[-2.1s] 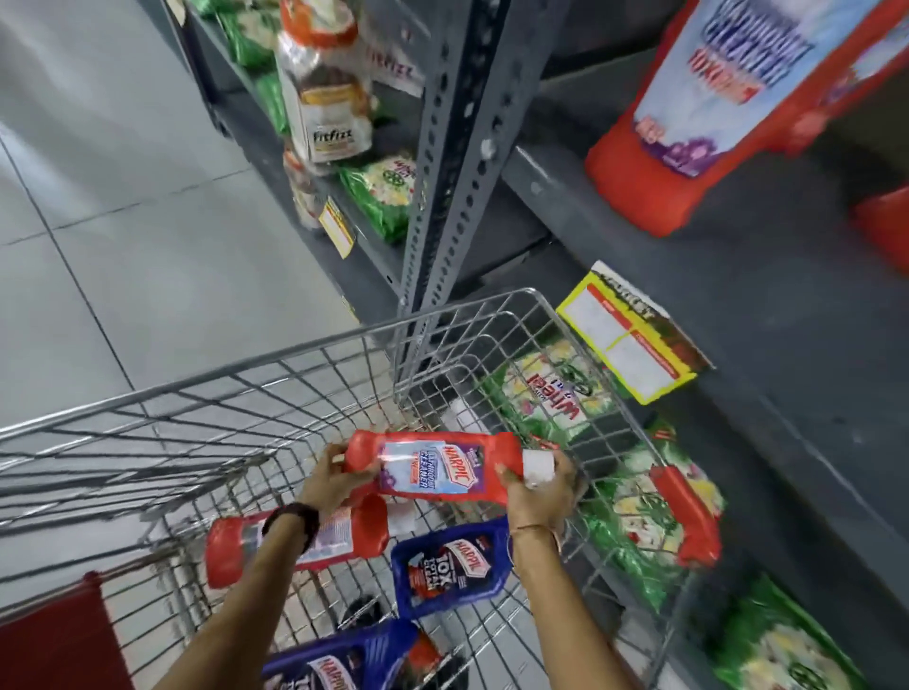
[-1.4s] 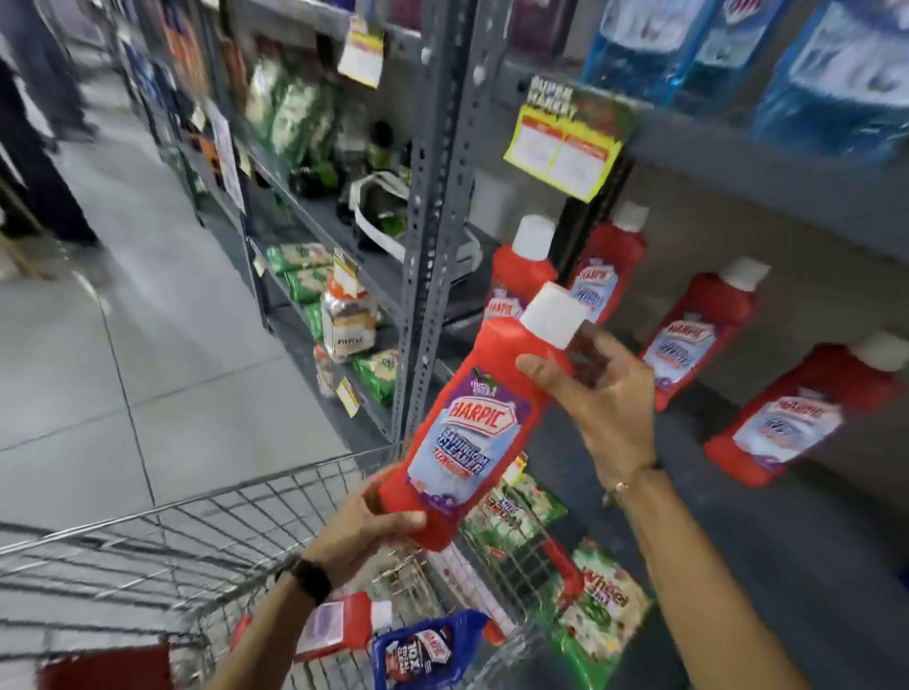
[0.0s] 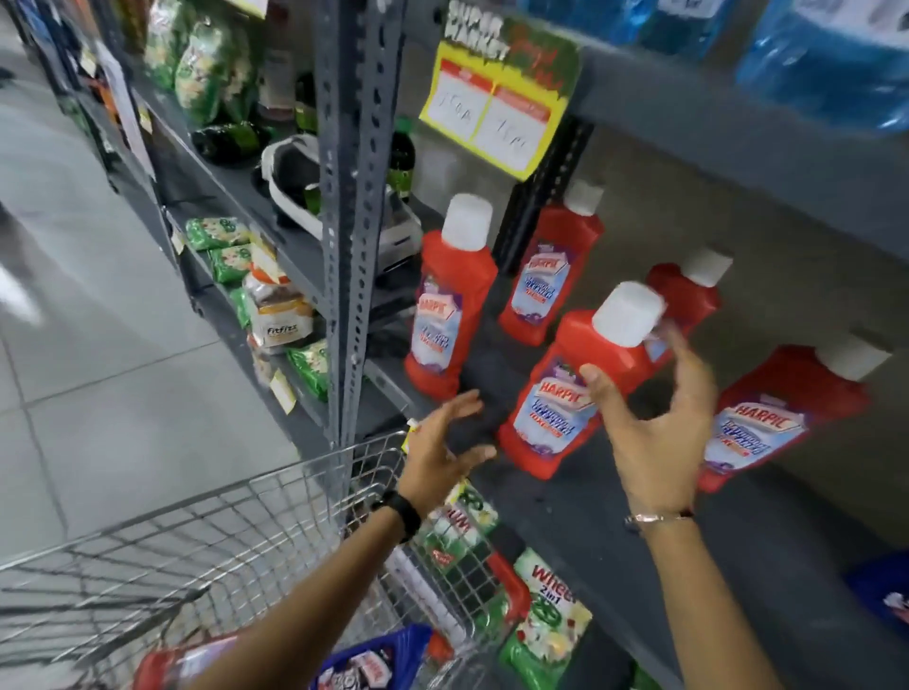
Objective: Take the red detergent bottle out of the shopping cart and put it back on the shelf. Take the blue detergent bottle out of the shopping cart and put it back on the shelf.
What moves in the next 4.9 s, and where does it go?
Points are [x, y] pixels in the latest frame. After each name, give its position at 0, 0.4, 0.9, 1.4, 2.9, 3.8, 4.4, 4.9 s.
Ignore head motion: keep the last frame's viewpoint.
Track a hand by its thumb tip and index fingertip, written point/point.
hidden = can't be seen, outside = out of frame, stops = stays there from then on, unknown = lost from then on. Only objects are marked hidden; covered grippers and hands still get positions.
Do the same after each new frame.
red Harpic detergent bottle: [571, 387] [549, 409] stops
red Harpic detergent bottle: [185, 664] [185, 664] [228, 674] [290, 596] [561, 572] [714, 513] stops
blue Harpic detergent bottle: [372, 666] [372, 666] [372, 666] [372, 666] [372, 666] [372, 666] [361, 686] [351, 665]
left hand: [501, 448]/[477, 401] [240, 623]/[239, 584] outside/[204, 659] [255, 659]/[272, 613] [516, 675]/[512, 600] [631, 544]/[632, 486] [322, 681]/[314, 650] outside/[302, 663]
right hand: [589, 362]/[654, 322] [339, 561]/[359, 535] [309, 667]/[306, 631] [336, 489]/[360, 495] [664, 442]/[684, 434] [879, 509]/outside unknown

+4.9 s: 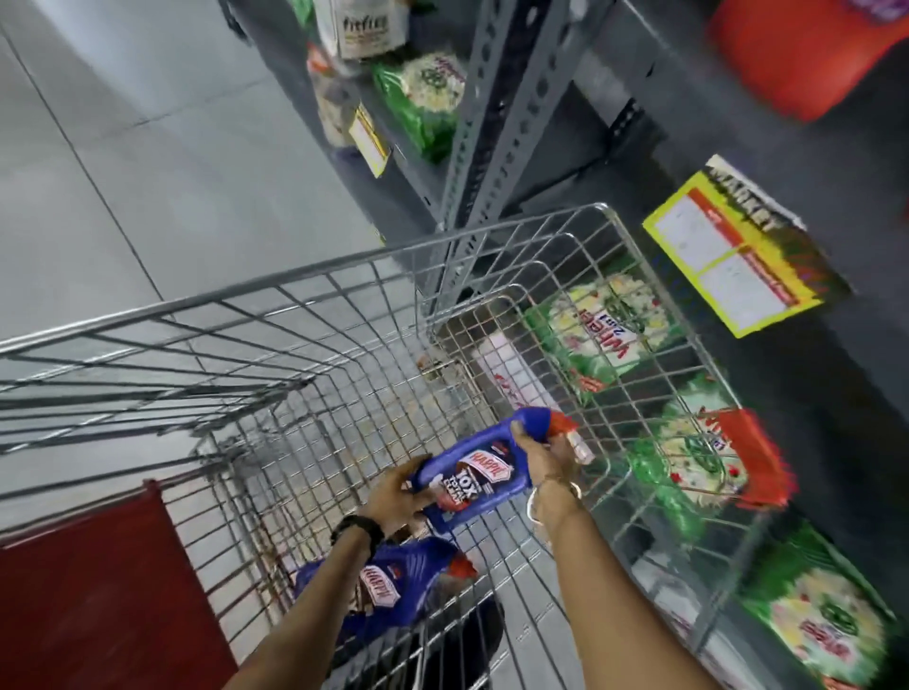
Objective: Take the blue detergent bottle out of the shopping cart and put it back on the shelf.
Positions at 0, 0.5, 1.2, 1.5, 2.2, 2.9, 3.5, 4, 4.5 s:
blue Harpic detergent bottle: [483, 469] [555, 363] hidden hidden outside outside stops
blue Harpic detergent bottle: [381, 586] [381, 586] hidden hidden hidden hidden [368, 591] [381, 565] [494, 416]
left hand: [435, 498]/[431, 460] [508, 502]/[476, 381] unknown
right hand: [511, 433]/[523, 439] [626, 253]/[681, 259] unknown

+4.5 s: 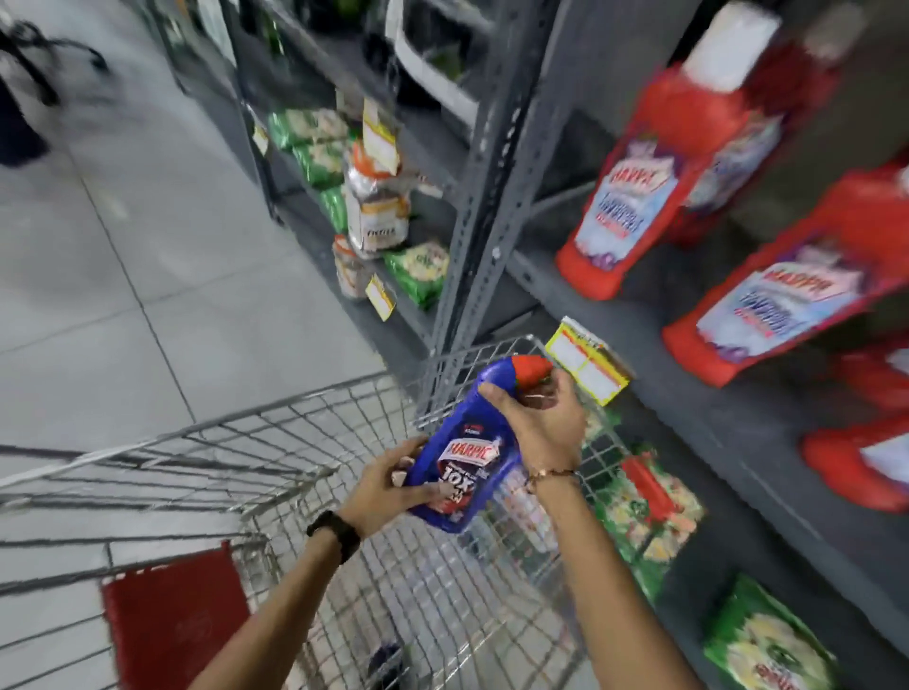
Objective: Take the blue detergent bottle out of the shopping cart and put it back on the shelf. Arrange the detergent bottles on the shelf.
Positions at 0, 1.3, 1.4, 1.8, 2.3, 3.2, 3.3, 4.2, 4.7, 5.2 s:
red Harpic detergent bottle: [866, 462] [866, 462] [866, 462] [866, 462] [866, 462] [866, 462] [866, 462] [866, 462] [866, 462] outside
blue Harpic detergent bottle: [470, 448] outside outside outside outside outside outside outside outside outside
left hand: [446, 501]/[435, 449] outside outside outside outside outside outside outside outside [873, 433]/[863, 424]
right hand: [482, 389]/[520, 378] outside outside outside outside outside outside outside outside outside

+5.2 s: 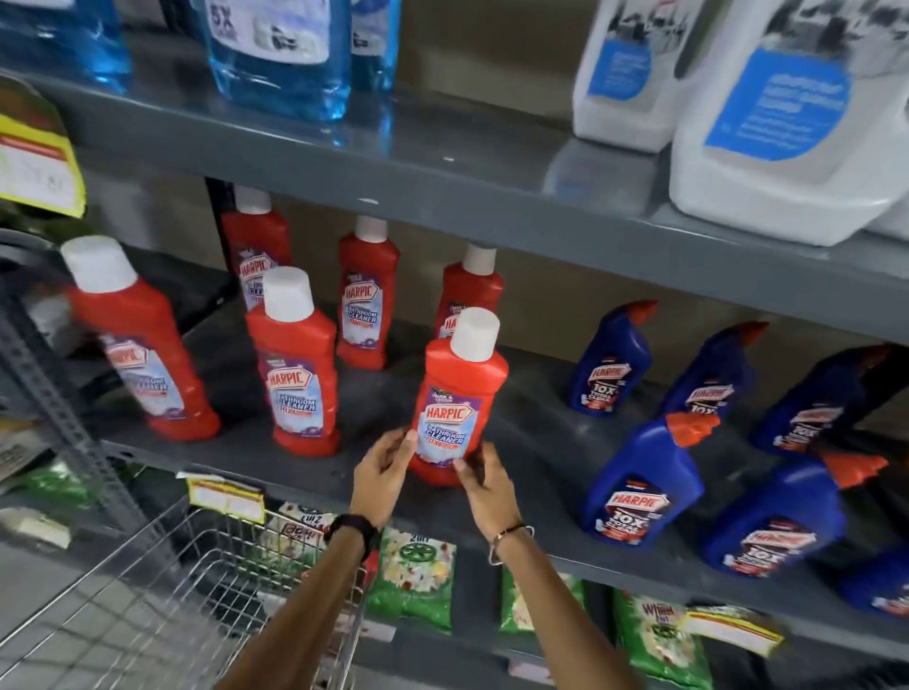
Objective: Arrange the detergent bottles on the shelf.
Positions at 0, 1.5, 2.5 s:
red Harpic detergent bottle: [294, 370] [309, 380] [301, 391]
left hand: [412, 440]/[415, 433] [277, 409]/[285, 400] [249, 418]/[257, 402]
right hand: [454, 459]/[464, 443] [318, 420]/[331, 391] [335, 436]/[354, 404]

